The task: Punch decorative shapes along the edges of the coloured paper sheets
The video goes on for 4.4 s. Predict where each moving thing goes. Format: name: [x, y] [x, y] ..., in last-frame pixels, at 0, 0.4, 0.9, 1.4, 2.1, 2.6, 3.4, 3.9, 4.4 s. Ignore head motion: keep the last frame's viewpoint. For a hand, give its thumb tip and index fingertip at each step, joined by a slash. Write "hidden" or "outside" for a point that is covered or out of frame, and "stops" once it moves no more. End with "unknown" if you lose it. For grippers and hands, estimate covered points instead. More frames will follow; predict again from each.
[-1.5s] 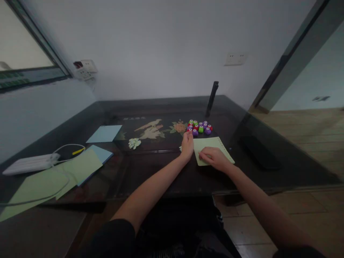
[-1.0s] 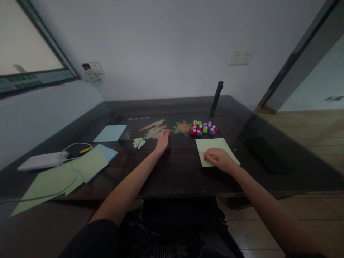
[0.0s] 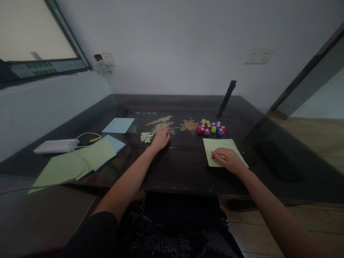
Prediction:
green paper sheet with punched edges: [223, 148] [223, 148] [223, 148] [223, 148] [224, 154] [224, 154] [208, 135] [192, 136] [193, 137]
left hand: [169, 134]/[171, 130] [168, 134]/[167, 129] [173, 135]/[174, 130] [208, 146]/[209, 139] [210, 147]/[207, 138] [210, 147]/[210, 139] [194, 131]/[194, 126] [180, 132]/[177, 117] unknown
right hand: [212, 153]/[213, 160] [212, 153]/[214, 160] [213, 151]/[214, 158] [227, 136]/[225, 137] [218, 138]/[221, 138] [217, 137]/[221, 138] [213, 138]/[210, 136] [198, 140]/[198, 135] [199, 140]/[199, 132]

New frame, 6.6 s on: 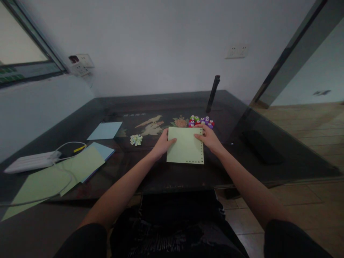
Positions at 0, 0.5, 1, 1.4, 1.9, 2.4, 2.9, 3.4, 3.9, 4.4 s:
green paper sheet with punched edges: [185, 145] [185, 149] [185, 148] [185, 149] [184, 150] [180, 152] stops
bunch of colourful craft punches: [201, 122] [201, 122] [201, 122] [201, 122] [201, 122] [201, 122] [201, 122] [203, 122] [200, 120] [182, 122]
left hand: [176, 139]/[173, 130] [173, 137]/[175, 132] [173, 137]/[175, 131] [173, 137]/[175, 132] [172, 138]/[174, 132] [169, 141]/[172, 137] [168, 139]/[170, 134] [198, 128]/[201, 122] [202, 124]/[202, 118] [184, 126]/[184, 120]
right hand: [194, 135]/[195, 128] [192, 138]/[192, 131] [192, 138]/[192, 131] [192, 138]/[192, 131] [191, 140]/[190, 133] [192, 144]/[189, 138] [192, 140]/[189, 134] [208, 116]/[206, 115] [203, 118]/[200, 118] [184, 120]/[183, 119]

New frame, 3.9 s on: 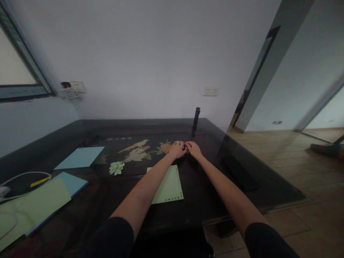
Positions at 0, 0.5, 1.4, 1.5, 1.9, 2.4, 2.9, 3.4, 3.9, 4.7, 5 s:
green paper sheet with punched edges: [169, 185] [169, 185] [169, 185] [169, 185] [169, 185] [169, 185] [169, 185] [169, 185] [163, 183] [155, 179] [155, 179]
bunch of colourful craft punches: [184, 146] [167, 148] [158, 151] [158, 151] [159, 152] [159, 151] [160, 152] stops
left hand: [186, 150]/[186, 144] [169, 152]/[169, 146] [156, 147]/[158, 147] [155, 148]/[157, 147] [156, 147]/[158, 147] [154, 148]/[157, 146] [157, 148]/[158, 146] [155, 167]/[159, 162] [153, 208]/[159, 197] [146, 198]/[151, 192] [147, 192]/[149, 184]
right hand: [187, 144]/[185, 144] [170, 146]/[169, 145] [158, 154]/[158, 147] [159, 154]/[159, 147] [161, 156]/[159, 148] [161, 148]/[160, 146] [160, 150]/[160, 148] [166, 157]/[164, 155] [178, 203]/[171, 192] [167, 195]/[162, 189] [168, 181]/[165, 173]

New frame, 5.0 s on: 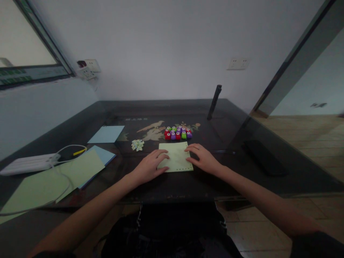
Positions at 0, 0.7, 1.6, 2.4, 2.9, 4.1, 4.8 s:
left hand: [167, 167]/[170, 160] [187, 199]/[179, 198] stops
right hand: [187, 159]/[184, 152] [186, 185]/[192, 187] stops

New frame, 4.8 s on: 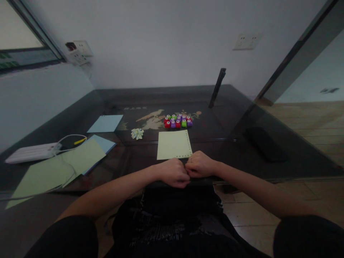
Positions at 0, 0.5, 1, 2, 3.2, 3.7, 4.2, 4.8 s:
left hand: [187, 182]/[180, 182] [188, 182]/[180, 182] [188, 182]/[180, 182] [188, 182]/[180, 182] [157, 130]/[161, 127] [159, 130]/[160, 124] [162, 131]/[161, 121] [164, 139]/[163, 130]
right hand: [187, 171]/[192, 172] [186, 170]/[191, 172] [186, 170]/[191, 171] [186, 170]/[191, 171] [192, 130]/[188, 128] [185, 131]/[184, 128] [180, 135]/[179, 126] [179, 138]/[178, 129]

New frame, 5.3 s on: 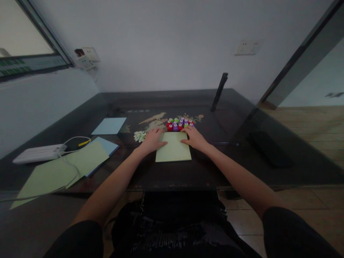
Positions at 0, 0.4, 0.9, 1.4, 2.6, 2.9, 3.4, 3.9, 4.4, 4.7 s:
green paper sheet with punched edges: [174, 147] [173, 147] [175, 144] [172, 128] [169, 123] [169, 123] [166, 121] [155, 113] [156, 113] [158, 114]
left hand: [166, 142]/[165, 133] [165, 139]/[165, 136] [167, 135]/[166, 132] [167, 136]/[166, 134] [167, 138]/[166, 132] [166, 137]/[166, 132] [164, 135]/[163, 132] [160, 128]/[161, 128] [161, 128]/[162, 128] [163, 129]/[163, 127]
right hand: [182, 141]/[181, 133] [182, 138]/[185, 137] [184, 132]/[186, 133] [186, 127]/[188, 131] [187, 125]/[187, 129] [190, 122]/[188, 129] [188, 124]/[187, 129] [184, 129]/[183, 130] [179, 131]/[180, 125] [180, 130]/[180, 127]

